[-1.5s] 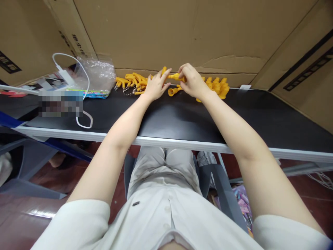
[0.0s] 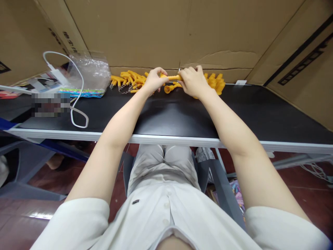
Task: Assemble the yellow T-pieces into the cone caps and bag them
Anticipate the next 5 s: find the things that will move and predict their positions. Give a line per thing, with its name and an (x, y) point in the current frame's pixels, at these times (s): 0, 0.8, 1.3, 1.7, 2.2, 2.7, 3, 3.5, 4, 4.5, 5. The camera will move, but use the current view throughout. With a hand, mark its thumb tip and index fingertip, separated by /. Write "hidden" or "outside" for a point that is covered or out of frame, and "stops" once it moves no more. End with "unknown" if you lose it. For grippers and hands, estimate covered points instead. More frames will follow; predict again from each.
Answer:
yellow T-handle corkscrew: (168, 77) (146, 64) (133, 71) (126, 67) (126, 57) (139, 72) (138, 72) (138, 73) (136, 71) (139, 73) (141, 75)
yellow cone cap: (181, 78) (215, 69) (218, 87) stops
yellow cone cap: (169, 89) (169, 89) (169, 89) (169, 89) (169, 89) (168, 89) (172, 92) (176, 92) (181, 91) stops
left hand: (167, 82)/(166, 77) (148, 69)/(147, 74) (138, 77)/(138, 72) (143, 75)/(138, 70) (146, 77)/(143, 62) (149, 81)/(148, 76) (147, 80)/(145, 74) (150, 80)/(148, 74) (147, 79)/(143, 72) (152, 82)/(145, 75) (152, 78)/(141, 73)
right hand: (180, 82)/(177, 77) (211, 77)/(216, 70) (215, 94)/(216, 92) (219, 85)/(221, 79) (183, 87)/(182, 80) (167, 97)/(163, 90) (171, 92)/(169, 91) (175, 93)/(175, 90) (181, 94)/(177, 89) stops

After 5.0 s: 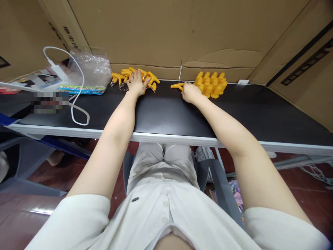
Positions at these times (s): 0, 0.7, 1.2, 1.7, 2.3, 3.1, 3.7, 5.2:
yellow T-handle corkscrew: (177, 86) (169, 77) (168, 80) (168, 82) (169, 78) (168, 82) (138, 62) (141, 66)
yellow cone cap: (183, 90) (180, 81) (178, 84) (177, 84) (181, 77) (187, 74) (182, 86) (183, 86)
left hand: (153, 75)/(143, 71) (165, 84)/(171, 70) (163, 85)/(169, 75) (163, 86)/(168, 76) (164, 83)/(168, 76) (164, 87)/(165, 84) (147, 76)/(147, 68) (150, 77)/(148, 68)
right hand: (183, 92)/(180, 88) (179, 83)/(175, 78) (177, 86)/(174, 81) (175, 86)/(172, 83) (182, 69)/(177, 73) (186, 71)/(183, 71) (180, 81)/(182, 80) (181, 91)/(184, 79)

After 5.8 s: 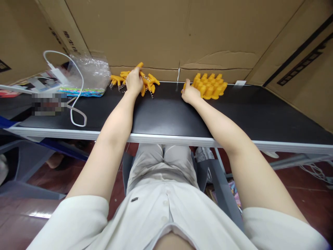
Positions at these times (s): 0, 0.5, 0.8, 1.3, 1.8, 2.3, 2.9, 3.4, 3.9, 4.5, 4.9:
yellow T-handle corkscrew: (139, 67) (145, 69) (146, 66) (154, 77) (160, 84) (160, 86) (164, 89) stops
yellow cone cap: (184, 87) (184, 88) (181, 88) (176, 88) (179, 89) (180, 90) (177, 89) stops
left hand: (148, 77)/(145, 69) (151, 73)/(147, 69) (149, 73)/(148, 68) (153, 80)/(154, 75) (156, 86)/(159, 81) (156, 88)/(159, 83) (160, 92)/(163, 88) stops
right hand: (184, 91)/(187, 80) (183, 92)/(185, 80) (179, 92)/(180, 81) (177, 92)/(176, 86) (182, 92)/(180, 88) (184, 92)/(181, 89) (177, 93)/(173, 86) (176, 92)/(176, 85) (175, 85)/(179, 89) (178, 76)/(178, 94) (175, 86)/(179, 89)

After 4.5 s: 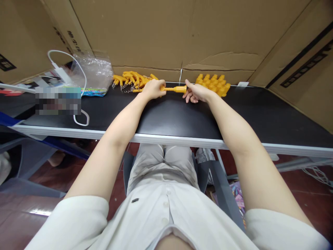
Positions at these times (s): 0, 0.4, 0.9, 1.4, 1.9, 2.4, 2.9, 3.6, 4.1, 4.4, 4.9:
right hand: (181, 76)/(180, 95) (177, 87)/(181, 90) (176, 84)/(180, 92) (175, 88)/(181, 93) (175, 86)/(179, 91) (175, 83)/(178, 91) (176, 82)/(178, 92) (179, 81)/(179, 90) (181, 81)/(180, 90) stops

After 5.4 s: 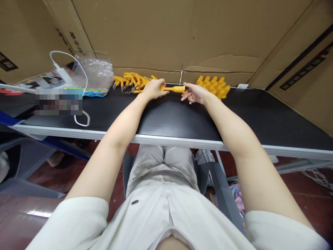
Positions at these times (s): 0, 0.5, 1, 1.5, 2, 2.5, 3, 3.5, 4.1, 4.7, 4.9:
yellow T-handle corkscrew: (167, 89) (167, 88) (168, 84) (181, 85) (184, 85) (190, 83) stops
yellow cone cap: (179, 89) (179, 89) (181, 84) (185, 90) (187, 90) (190, 92) (192, 93) (195, 95) (195, 95) hidden hidden
yellow T-handle corkscrew: hidden hidden hidden hidden hidden hidden hidden (155, 90) (154, 89) (153, 69) (153, 66)
left hand: (166, 93)/(165, 87) (166, 93)/(165, 87) (164, 92)/(168, 81) (162, 92)/(166, 77) (160, 92)/(166, 79) (160, 91)/(165, 80) (160, 91)/(166, 80) (153, 91)/(155, 88) (153, 92)/(154, 91) (153, 73)/(156, 70) (156, 70)/(156, 67)
right hand: (182, 82)/(178, 92) (183, 83)/(179, 92) (184, 78)/(180, 82) (183, 91)/(183, 87) (186, 94)/(183, 93) (193, 91)/(187, 89) (193, 90)/(190, 92) (200, 85)/(197, 82) unknown

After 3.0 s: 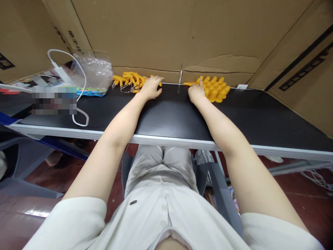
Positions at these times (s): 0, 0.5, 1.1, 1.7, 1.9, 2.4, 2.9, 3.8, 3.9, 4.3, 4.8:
yellow T-handle corkscrew: hidden (154, 90) (154, 89) (152, 69) (153, 66) (167, 69) (165, 86) (166, 92) (167, 90) stops
yellow cone cap: hidden hidden hidden (184, 94) (184, 95) (182, 93) (183, 93) (178, 92) stops
left hand: (159, 91)/(165, 80) (152, 91)/(155, 88) (153, 92)/(154, 91) (153, 73)/(155, 70) (156, 69)/(155, 66) (161, 73)/(168, 68) (162, 90)/(162, 84) (163, 95)/(164, 89) (164, 94)/(164, 88) (162, 95)/(165, 85) (161, 92)/(163, 86)
right hand: (193, 90)/(189, 92) (199, 85)/(197, 82) unknown

